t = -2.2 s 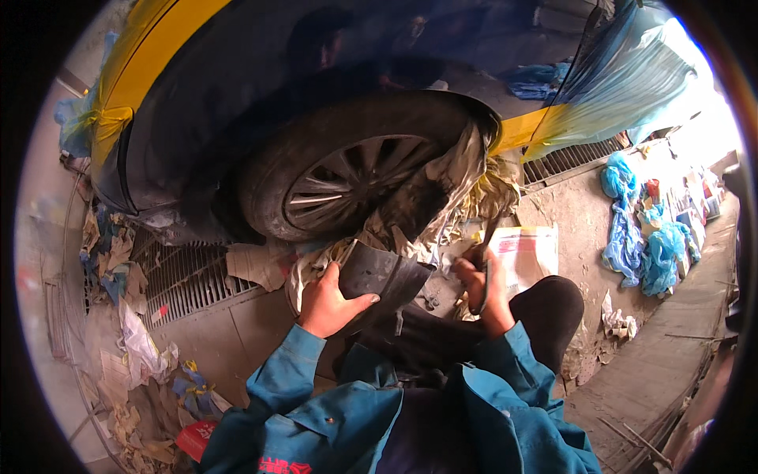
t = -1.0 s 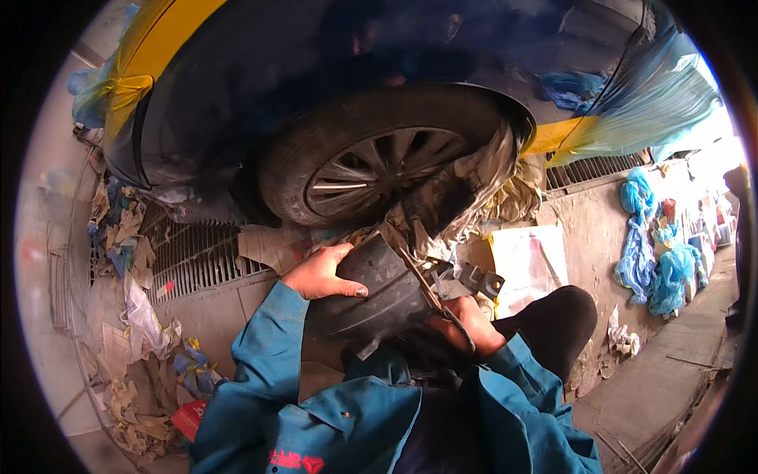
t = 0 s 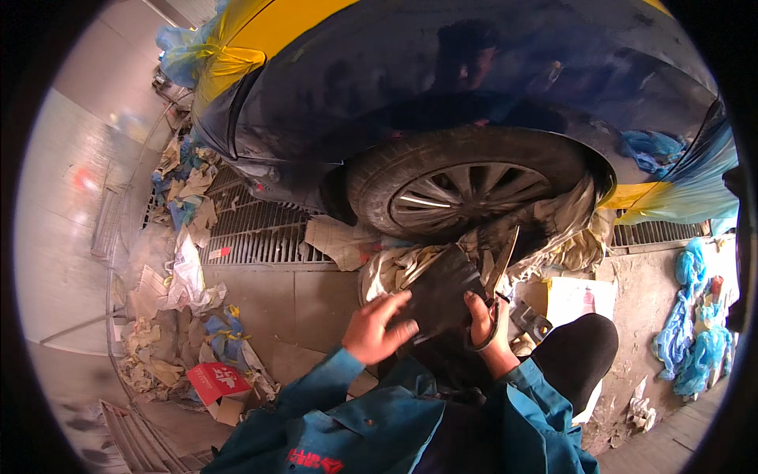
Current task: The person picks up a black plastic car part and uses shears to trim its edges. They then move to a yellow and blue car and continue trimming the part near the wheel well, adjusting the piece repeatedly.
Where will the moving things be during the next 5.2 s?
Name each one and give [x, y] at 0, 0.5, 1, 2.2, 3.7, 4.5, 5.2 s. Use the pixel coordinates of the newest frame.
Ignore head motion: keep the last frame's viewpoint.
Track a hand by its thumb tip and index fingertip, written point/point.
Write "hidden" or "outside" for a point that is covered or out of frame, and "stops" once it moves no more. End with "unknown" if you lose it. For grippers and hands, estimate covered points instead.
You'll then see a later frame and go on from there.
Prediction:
curved black plastic car part: [441, 294] [402, 284] [336, 241] [329, 190] [323, 184] [325, 185] [335, 183]
metal shears: [497, 288] [447, 286] [437, 295] [436, 299] [466, 287] hidden hidden
left hand: [415, 324]/[405, 293] [386, 328]/[383, 322] [334, 291]/[327, 290] [327, 200]/[322, 196] [312, 190]/[315, 198] [312, 189]/[316, 200] [331, 185]/[329, 178]
right hand: [469, 293]/[465, 301] [426, 299]/[428, 311] [421, 309]/[436, 325] [425, 315]/[438, 327] [459, 300]/[476, 296] [425, 234]/[420, 224] [351, 160]/[354, 158]

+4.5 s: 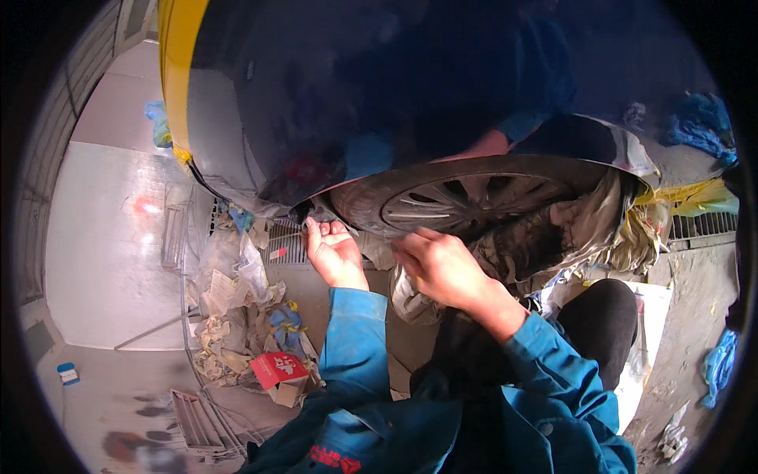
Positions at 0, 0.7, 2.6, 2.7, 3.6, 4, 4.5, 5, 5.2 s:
curved black plastic car part: [317, 211] [320, 212] [308, 211] [307, 210] [304, 204] [297, 209] [296, 208] [300, 206] [308, 209]
left hand: [305, 218]/[311, 227] [322, 211]/[319, 204] [315, 209]/[312, 200] [315, 209]/[312, 200] [310, 209]/[308, 204] [310, 207]/[310, 202] [310, 208]/[310, 203] [318, 206]/[317, 203] [329, 209]/[326, 208]
right hand: [406, 259]/[402, 247] [320, 194]/[330, 186] [316, 217]/[307, 200] [317, 219]/[306, 200] [366, 280]/[355, 236] [418, 314]/[408, 289] [427, 301]/[417, 283] stops

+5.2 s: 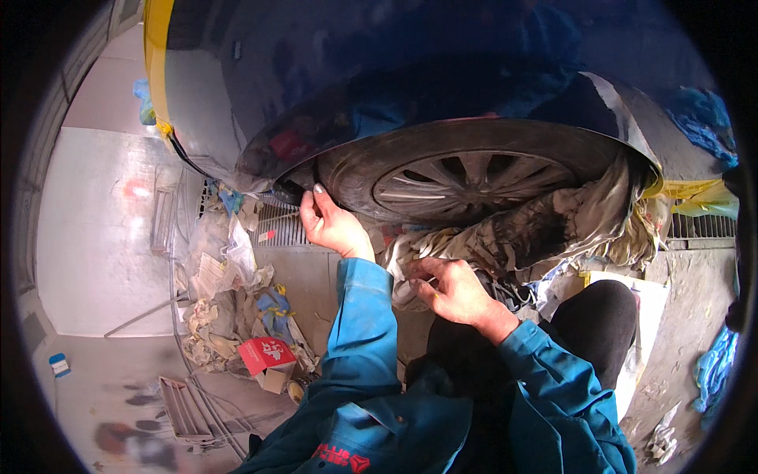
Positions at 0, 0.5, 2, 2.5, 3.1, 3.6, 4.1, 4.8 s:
curved black plastic car part: [296, 187] [331, 205] [453, 322] [410, 299] [408, 293] [400, 287] [400, 292] [408, 285]
metal shears: hidden hidden hidden [513, 295] [512, 281] [515, 289] [493, 321] [471, 335]
left hand: [318, 188]/[315, 187] [355, 238]/[350, 243] [429, 299]/[440, 294] [391, 289]/[395, 280] [389, 292]/[396, 279] [379, 291]/[385, 275] [366, 290]/[379, 276] [368, 293]/[383, 273]
right hand: [420, 284]/[414, 271] [413, 283]/[414, 268] [501, 291]/[491, 296] [514, 303]/[520, 297] [515, 290]/[519, 287] [513, 303]/[525, 294] [468, 355]/[483, 337] [452, 355]/[480, 345]

